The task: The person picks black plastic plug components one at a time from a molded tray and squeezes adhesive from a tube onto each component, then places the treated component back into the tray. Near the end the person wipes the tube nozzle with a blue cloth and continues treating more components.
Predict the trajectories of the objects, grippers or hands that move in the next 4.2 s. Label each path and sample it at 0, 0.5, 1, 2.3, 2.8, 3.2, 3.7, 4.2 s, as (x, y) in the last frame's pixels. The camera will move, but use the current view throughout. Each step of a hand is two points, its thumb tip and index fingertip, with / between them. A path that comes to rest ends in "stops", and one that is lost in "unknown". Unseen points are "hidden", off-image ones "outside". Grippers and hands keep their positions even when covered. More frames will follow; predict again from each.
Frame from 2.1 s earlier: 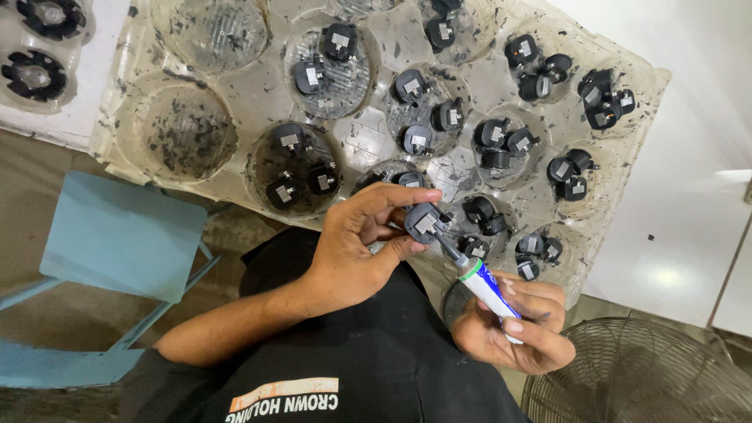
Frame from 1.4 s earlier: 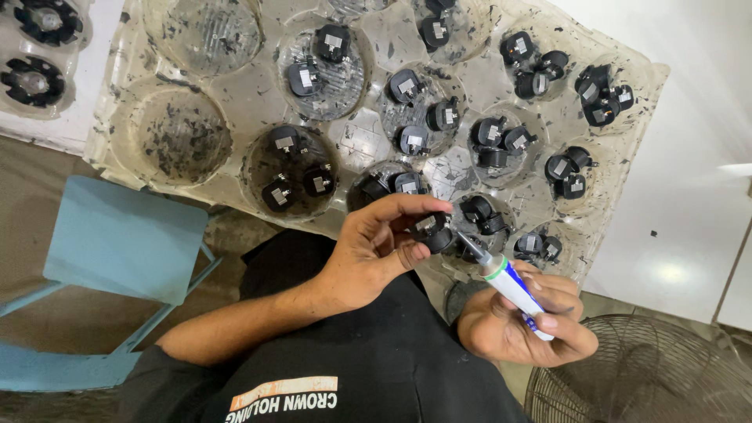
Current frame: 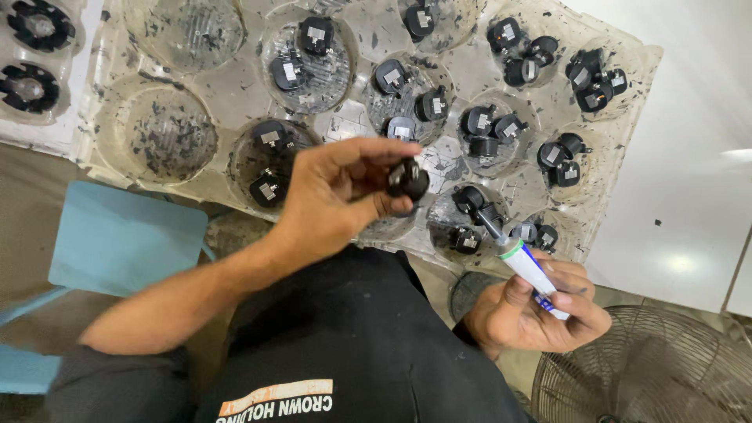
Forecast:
white and blue adhesive tube: (528, 269) (526, 268) (508, 250) (503, 256) (499, 251) (475, 269) (466, 274) (466, 277)
black plastic plug component: (408, 180) (457, 20) (456, 14) (450, 18) stops
black plastic plug component: (361, 181) (361, 181) (361, 181) (366, 175) (385, 199) (395, 216) (401, 220) (401, 220)
left hand: (399, 194)/(412, 151) (446, 41)/(454, 0) (465, 42)/outside (366, 198)/(381, 179) (392, 225)/(389, 185) (398, 233)/(398, 197) (391, 236)/(406, 196) (393, 239)/(407, 197)
right hand: (520, 270)/(562, 295) (521, 274)/(562, 292) (507, 258)/(545, 271) (504, 267)/(541, 277) (496, 268)/(538, 269) (472, 275)/(514, 289) (469, 283)/(502, 294) (464, 298)/(499, 301)

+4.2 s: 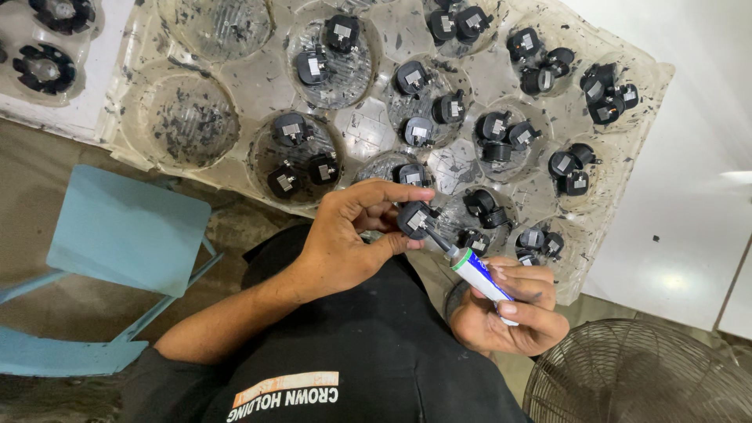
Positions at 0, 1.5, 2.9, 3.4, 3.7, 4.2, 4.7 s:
white and blue adhesive tube: (479, 276) (485, 279) (559, 273) (555, 265) (545, 260) (556, 271) (513, 258)
black plastic plug component: (415, 219) (422, 239) (385, 182) (378, 186) hidden hidden hidden
black plastic plug component: (417, 202) (417, 202) (417, 202) (417, 202) (418, 208) (420, 220) (373, 205)
left hand: (409, 235)/(428, 194) (416, 258)/(438, 221) (377, 200)/(392, 162) (377, 212)/(378, 173) (412, 212)/(422, 204) (409, 222)/(429, 197) (395, 240)/(399, 185)
right hand: (477, 297)/(511, 301) (479, 279)/(517, 302) (560, 279)/(598, 298) (556, 272)/(592, 289) (549, 267)/(583, 281) (565, 281)/(601, 296) (517, 271)/(551, 268)

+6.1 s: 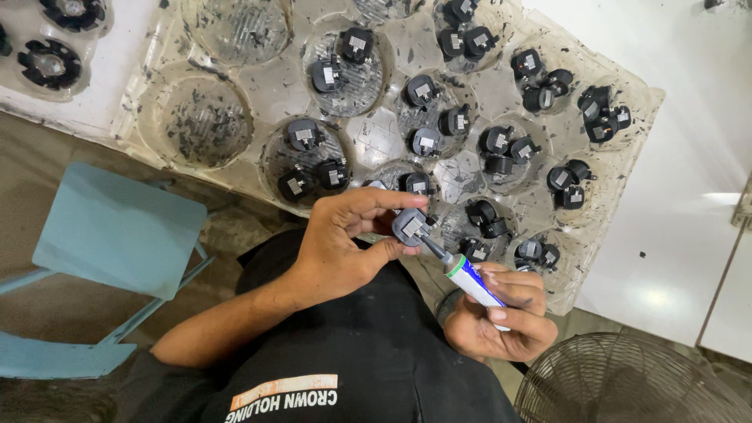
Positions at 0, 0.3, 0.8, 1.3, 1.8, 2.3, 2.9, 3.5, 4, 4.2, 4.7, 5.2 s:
white and blue adhesive tube: (472, 283) (474, 282) (485, 278) (492, 279) (493, 281) (490, 280) (529, 287) (529, 281) (518, 276) (529, 278) (499, 271) (490, 286)
black plastic plug component: (410, 226) (411, 223) (417, 222) (439, 241) (432, 241) (423, 240) (411, 228) hidden hidden hidden hidden hidden
black plastic plug component: (417, 184) (417, 184) (417, 184) (417, 184) (417, 184) (417, 184) (417, 184) hidden hidden hidden (398, 227) (419, 237)
left hand: (407, 241)/(422, 201) (409, 240)/(422, 199) (418, 242)/(427, 200) (431, 262)/(445, 220) (422, 258)/(439, 222) (418, 256)/(433, 216) (396, 220)/(405, 216) (419, 208)/(428, 193) (430, 186)/(440, 169) (432, 203)/(442, 178) (419, 258)/(417, 199) (413, 253)/(429, 212)
right hand: (472, 314)/(501, 307) (471, 293)/(500, 304) (484, 278)/(514, 300) (482, 291)/(521, 300) (487, 290)/(522, 305) (492, 288)/(528, 305) (533, 293)/(567, 314) (526, 287)/(563, 306) (516, 282)/(552, 299) (528, 289)/(562, 303) (496, 281)/(536, 287) (485, 289)/(528, 307)

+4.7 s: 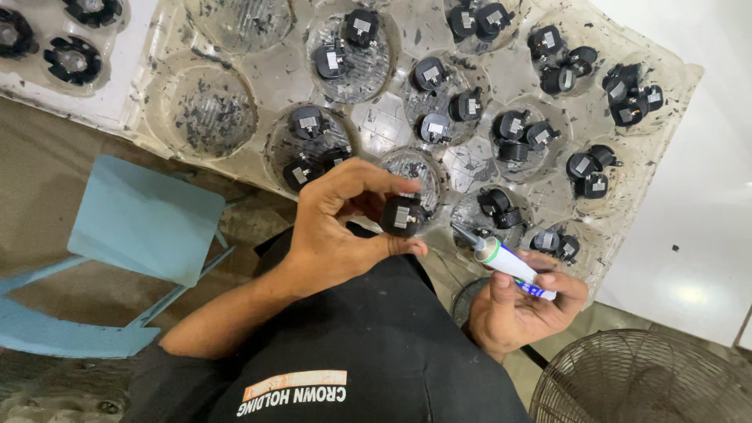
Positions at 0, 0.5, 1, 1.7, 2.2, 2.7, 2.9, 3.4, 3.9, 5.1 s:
white and blue adhesive tube: (509, 263) (498, 278) (491, 284) (498, 286) (518, 275) (511, 274) (510, 273) (555, 285) (608, 300) (635, 319)
black plastic plug component: (402, 216) (422, 227) (423, 225) (427, 221) (437, 230) (447, 235) (445, 233) (438, 211) (432, 185) (444, 188)
left hand: (421, 248)/(419, 187) (416, 243)/(431, 201) (417, 242)/(433, 201) (426, 242)/(438, 196) (438, 252)/(449, 203) (439, 251)/(454, 210) (435, 248)/(455, 211) (438, 226)/(445, 182) (446, 201)/(429, 173) (506, 261)/(498, 241)
right hand: (505, 273)/(548, 280) (492, 282)/(538, 302) (481, 302)/(522, 308) (488, 312)/(529, 309) (513, 272)/(552, 304) (504, 272)/(547, 295) (501, 270)/(543, 292) (547, 284)/(586, 313) (603, 299)/(641, 335) (641, 320)/(674, 347)

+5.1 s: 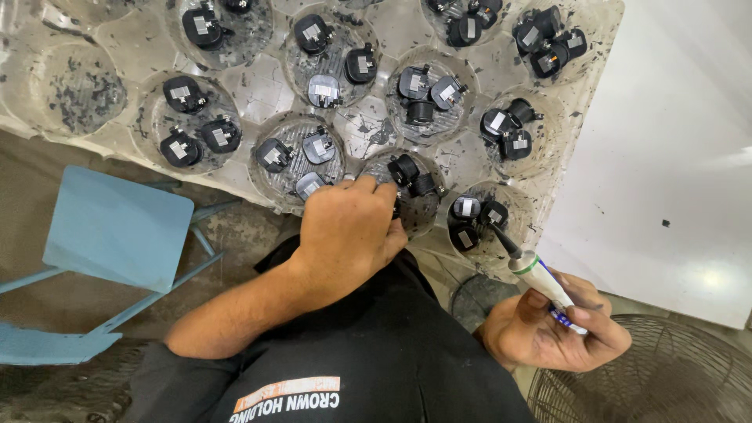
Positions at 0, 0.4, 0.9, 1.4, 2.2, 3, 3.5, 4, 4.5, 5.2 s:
white and blue adhesive tube: (543, 281) (516, 283) (510, 302) (501, 304) (496, 302) (509, 291) (510, 289) (544, 288) (543, 286) (547, 282)
black plastic plug component: (391, 208) (403, 241) (434, 235) (432, 235) (426, 231) (441, 249) (437, 247) (407, 211) (406, 223) (406, 223)
black plastic plug component: (403, 169) (403, 169) (403, 169) (403, 169) (403, 169) (403, 169) (403, 169) (403, 169) (403, 169) (389, 182)
left hand: (400, 226)/(388, 205) (399, 266)/(429, 219) (427, 254)/(446, 213) (420, 255)/(444, 209) (428, 257)/(436, 207) (432, 267)/(452, 228) (418, 255)/(446, 228) (388, 226)/(413, 195) (374, 209)/(404, 205) (408, 209)/(419, 152)
right hand: (546, 282)/(586, 309) (518, 293)/(559, 301) (505, 298)/(547, 327) (493, 301)/(533, 324) (490, 295)/(525, 322) (505, 292)/(546, 314) (499, 303)/(542, 310) (539, 292)/(581, 314) (539, 292)/(583, 313) (547, 291)/(586, 301)

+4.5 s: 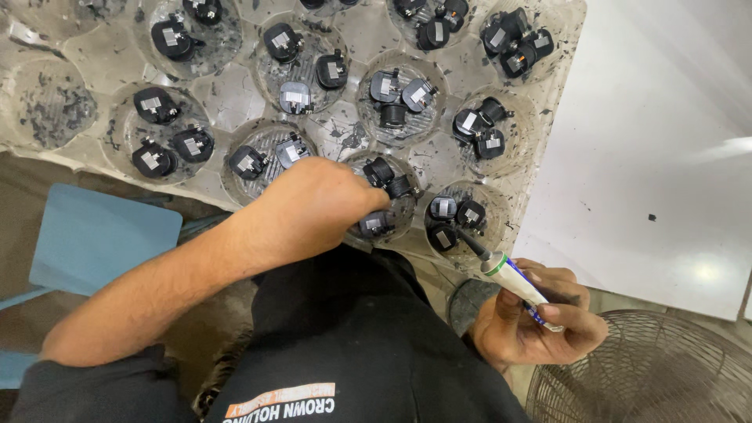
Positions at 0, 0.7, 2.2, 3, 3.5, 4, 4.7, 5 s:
white and blue adhesive tube: (515, 281) (521, 277) (480, 277) (476, 279) (483, 275) (480, 273) (518, 274) (522, 274)
black plastic plug component: (378, 172) (362, 183) (412, 219) (411, 228) (421, 242) (411, 238) (353, 190) (353, 189)
left hand: (346, 211)/(376, 206) (375, 209)/(379, 151) (402, 233)/(416, 193) (410, 252)/(419, 205) (408, 258)/(425, 218) (396, 252)/(418, 219) (342, 208)/(355, 174) (358, 210)/(377, 166)
right hand: (511, 287)/(555, 306) (520, 286)/(559, 294) (459, 316)/(502, 298) (464, 304)/(514, 300) (464, 311)/(517, 296) (467, 311)/(514, 295) (517, 277)/(555, 297) (525, 276)/(555, 296)

